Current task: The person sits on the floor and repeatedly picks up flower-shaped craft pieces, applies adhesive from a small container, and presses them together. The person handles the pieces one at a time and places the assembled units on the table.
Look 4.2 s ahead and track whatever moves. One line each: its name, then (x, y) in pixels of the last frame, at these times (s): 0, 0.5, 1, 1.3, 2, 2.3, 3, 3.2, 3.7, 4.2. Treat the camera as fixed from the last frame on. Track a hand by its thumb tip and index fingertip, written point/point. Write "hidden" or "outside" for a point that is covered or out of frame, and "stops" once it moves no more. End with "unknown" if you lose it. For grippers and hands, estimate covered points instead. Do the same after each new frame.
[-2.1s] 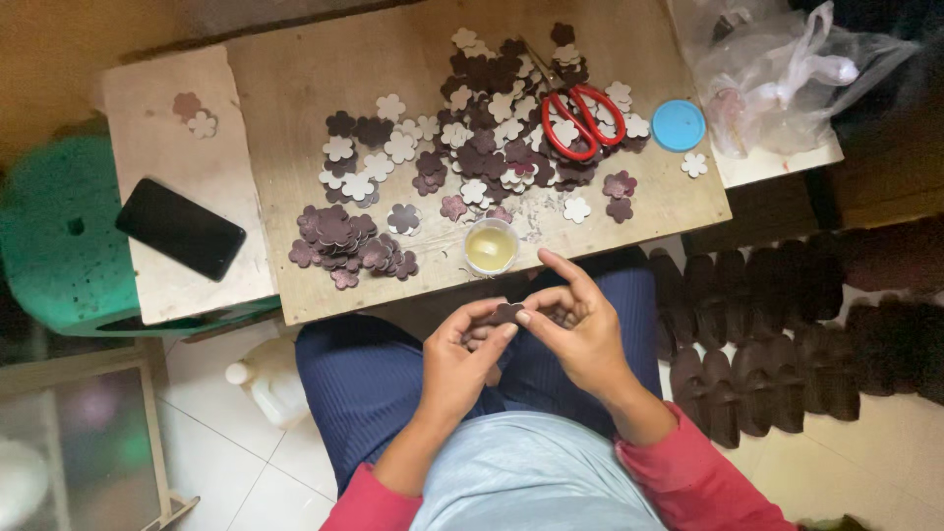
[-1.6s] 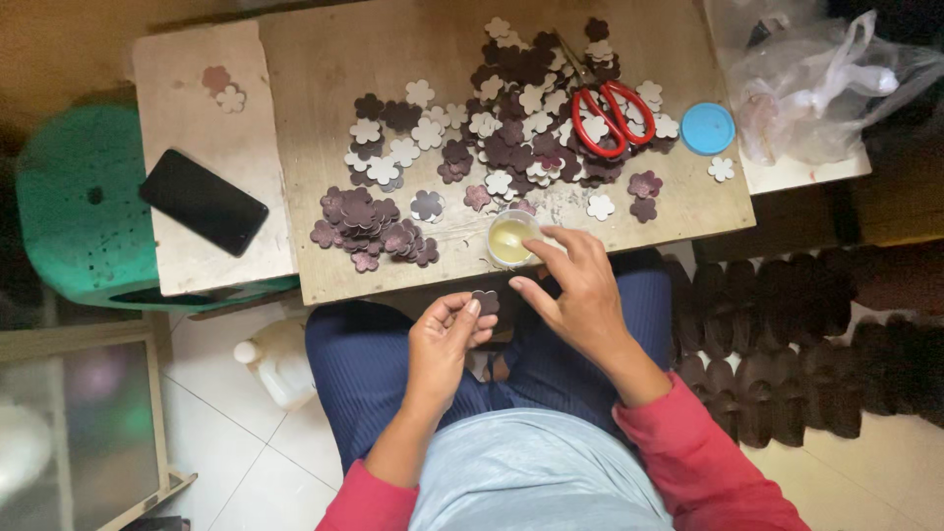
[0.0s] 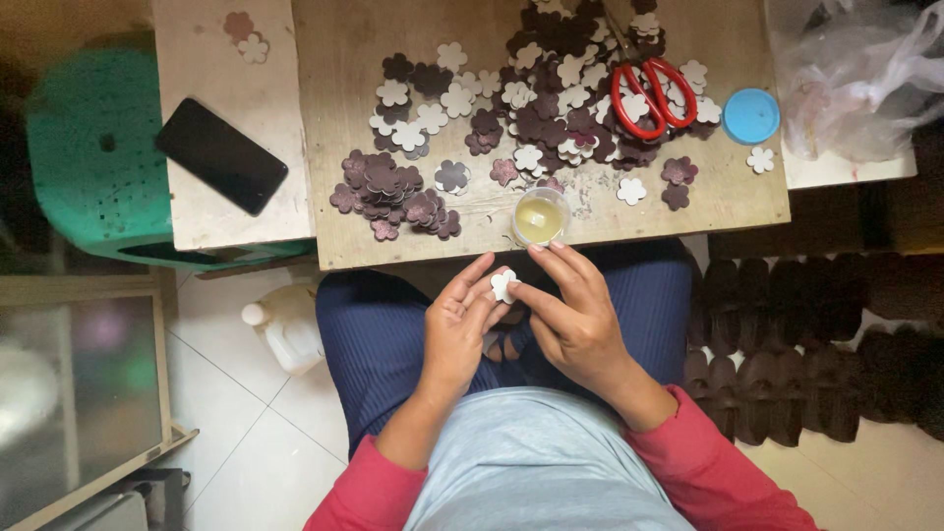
maroon and white flower cutout: (504, 285) (514, 310) (525, 320) (526, 326) (543, 364) (549, 384) (565, 395) (566, 391) (537, 428) (531, 443)
maroon and white flower cutout: (432, 118) (432, 118) (432, 118) (432, 118) (432, 118) (432, 118) (472, 265) (482, 306) (509, 404) (516, 427)
left hand: (490, 292)/(489, 256) (499, 318)/(494, 276) (509, 325)/(502, 284) (510, 332)/(492, 284) (523, 359)/(513, 309) (512, 357)/(508, 321) (433, 213)/(436, 208) (441, 232)/(435, 225) (488, 413)/(508, 393) (496, 430)/(525, 409)
right hand: (538, 309)/(515, 284) (539, 337)/(521, 314) (583, 334)/(575, 281) (640, 343)/(722, 274) (563, 370)/(602, 357) (565, 382)/(606, 359) (579, 408)/(637, 361) (586, 405)/(634, 348) (563, 436)/(577, 362) (556, 447)/(558, 369)

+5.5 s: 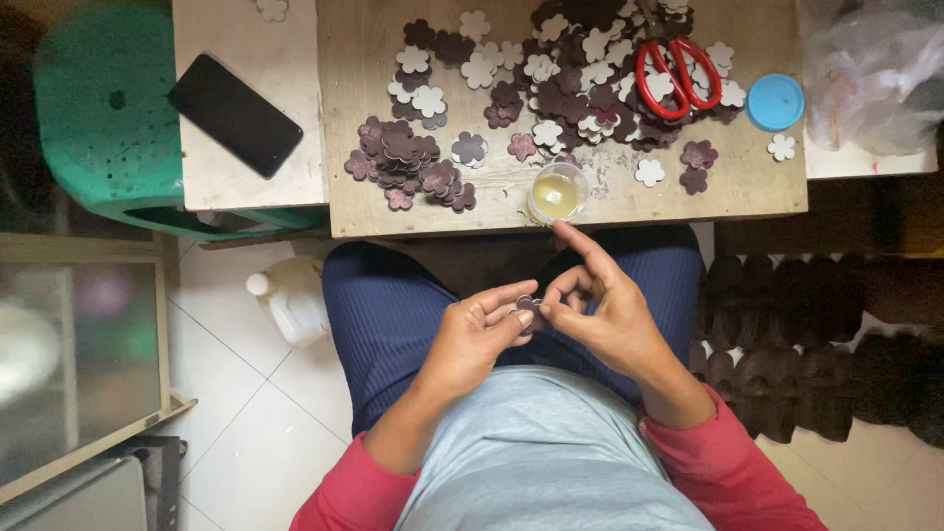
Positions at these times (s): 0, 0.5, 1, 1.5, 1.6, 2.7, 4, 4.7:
maroon and white flower cutout: (528, 308) (518, 296) (525, 298) (524, 288) (528, 291) hidden hidden hidden
maroon and white flower cutout: (525, 311) (515, 294) (523, 296) (524, 286) (528, 290) hidden hidden hidden
maroon and white flower cutout: (698, 155) (698, 155) (698, 155) (698, 155) (698, 155) (698, 155) (698, 155) (675, 173)
left hand: (525, 313)/(533, 283) (514, 301)/(508, 258) (518, 294)/(503, 257) (519, 298)/(497, 256) (522, 302)/(501, 258) (443, 195)/(416, 159) (486, 248)/(493, 231) (495, 255)/(499, 238)
right hand: (548, 311)/(560, 227) (535, 312)/(556, 231) (537, 309)/(555, 234) (551, 297)/(572, 225) (551, 297)/(573, 226) (584, 261)/(610, 208) (662, 180)/(726, 134) (669, 174)/(725, 114)

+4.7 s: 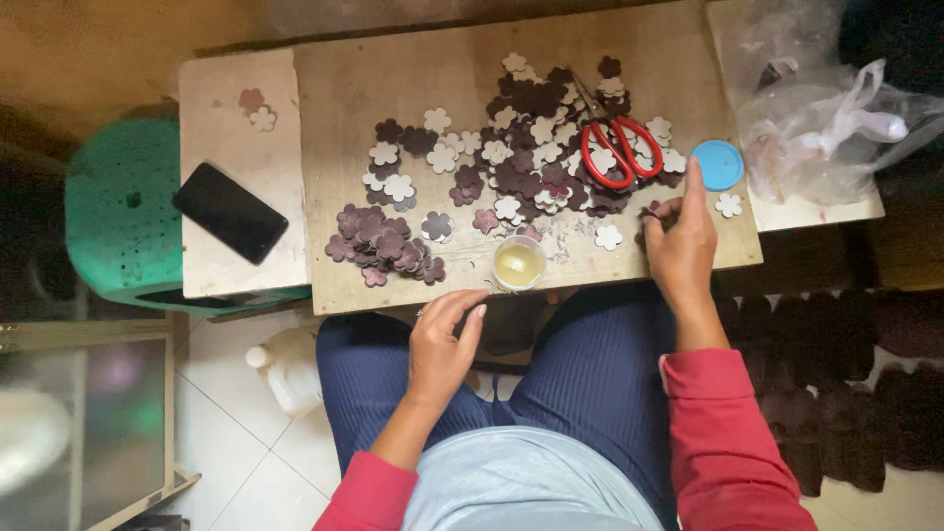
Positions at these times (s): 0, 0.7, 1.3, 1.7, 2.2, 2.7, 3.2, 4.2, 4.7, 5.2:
maroon and white flower cutout: (651, 215) (472, 319) (443, 318) (442, 314) (452, 319) (454, 325) (455, 324) (479, 345) (492, 351) (458, 355)
maroon and white flower cutout: (398, 187) (398, 187) (398, 187) (398, 187) (398, 187) (398, 187) (398, 187) hidden hidden (462, 303)
left hand: (480, 310)/(482, 293) (485, 324)/(488, 312) (465, 321)/(462, 296) (457, 316)/(452, 286) (468, 320)/(459, 283) (471, 323)/(464, 286) (468, 319)/(460, 282) (411, 169)/(407, 160) (405, 159)/(402, 160) (447, 292)/(462, 286)
right hand: (654, 215)/(700, 153) (522, 303)/(534, 262) (500, 295)/(518, 255) (509, 311)/(531, 280) (516, 345)/(493, 322) (513, 343)/(487, 318) (533, 340)/(503, 318) (543, 336)/(563, 288) (536, 351)/(553, 300) (535, 348)/(550, 285)

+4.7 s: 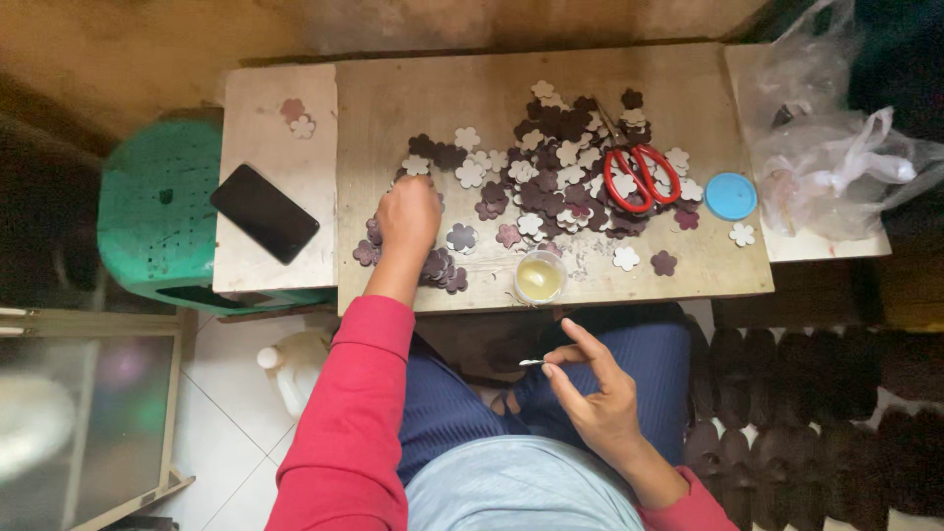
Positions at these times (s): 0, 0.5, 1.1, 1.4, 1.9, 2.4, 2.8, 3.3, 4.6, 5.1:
maroon and white flower cutout: (531, 361) (532, 360) (546, 333) (517, 326) (543, 320) (523, 369) (523, 382) (520, 383) (516, 377) (522, 369)
maroon and white flower cutout: hidden (486, 318) (484, 340) (525, 386) (527, 355) (517, 368) (515, 383) (515, 385) (513, 375) (520, 367)
left hand: (433, 179)/(429, 179) (466, 307)/(481, 303) (498, 370)/(485, 374) (532, 418)/(511, 422) (523, 366)/(519, 353) (499, 360)/(516, 342) (494, 359)/(507, 337) (499, 363)/(504, 334) (508, 376)/(481, 327) (521, 383)/(487, 326)
right hand: (551, 370)/(570, 321) (551, 367)/(569, 306) (564, 339)/(589, 285) (534, 335)/(566, 281) (558, 324)/(607, 277) (544, 369)/(563, 298) (544, 379)/(562, 297) (538, 377)/(555, 301) (533, 380)/(544, 315) (537, 374)/(552, 309)

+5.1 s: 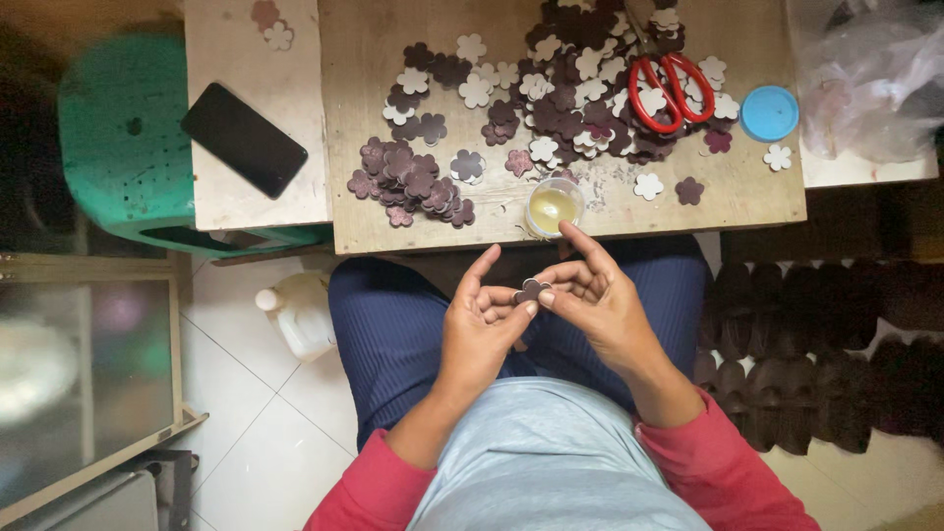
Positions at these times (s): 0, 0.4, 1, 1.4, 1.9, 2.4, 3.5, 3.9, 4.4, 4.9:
maroon and white flower cutout: (647, 186) (647, 186) (647, 186) (647, 186) (647, 186) (647, 186) (647, 186) (644, 201) (639, 210) (642, 216)
maroon and white flower cutout: (475, 91) (475, 91) (475, 91) (475, 91) (475, 91) (475, 91) (473, 113) (473, 120) (479, 178) (498, 193)
left hand: (531, 306)/(495, 250) (526, 299)/(494, 249) (522, 297)/(493, 249) (527, 296)/(501, 250) (520, 293)/(498, 254) (404, 166)/(376, 137) (480, 104)/(476, 97) (467, 125)/(464, 117) (471, 173)/(468, 169) (490, 179)/(477, 150)
right hand: (549, 296)/(566, 229) (551, 287)/(566, 228) (550, 293)/(567, 230) (546, 302)/(566, 231) (536, 307)/(559, 231) (553, 283)/(581, 219) (647, 224)/(701, 174) (630, 208)/(689, 147) (642, 223)/(695, 170) (643, 222)/(699, 174)

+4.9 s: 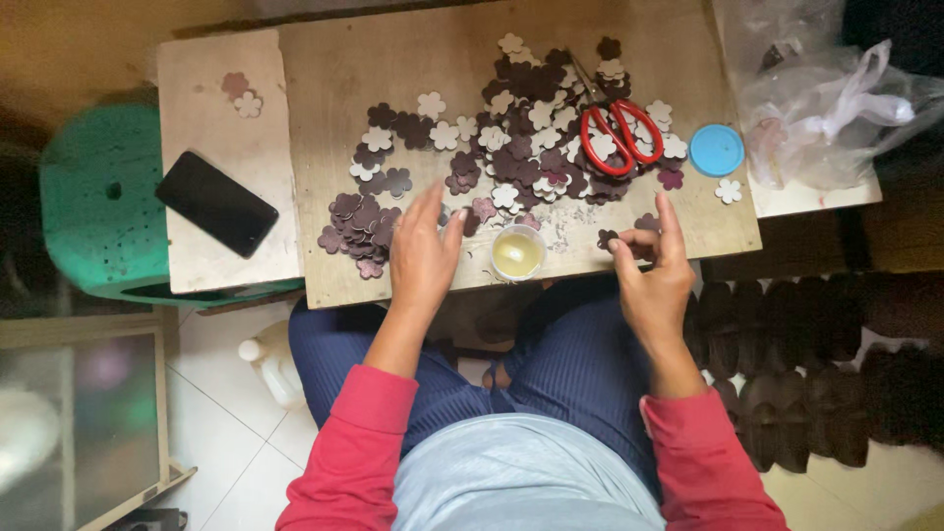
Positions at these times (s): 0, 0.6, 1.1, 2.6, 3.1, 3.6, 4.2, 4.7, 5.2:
maroon and white flower cutout: (608, 239) (474, 326) (456, 318) (461, 316) (476, 321) (483, 321) (490, 331) (514, 322) (547, 319)
left hand: (458, 209)/(443, 182) (470, 318)/(473, 317) (447, 315)/(459, 291) (460, 322)/(449, 287) (466, 323)/(454, 284) (468, 327)/(454, 287) (473, 329)/(462, 294) (478, 309)/(478, 290) (480, 221)/(469, 200)
right hand: (616, 243)/(666, 192) (496, 344)/(505, 270) (470, 397)/(465, 329) (506, 302)/(533, 277) (511, 346)/(488, 323) (507, 346)/(484, 322) (528, 327)/(519, 305) (539, 328)/(563, 275) (568, 326)/(596, 275)

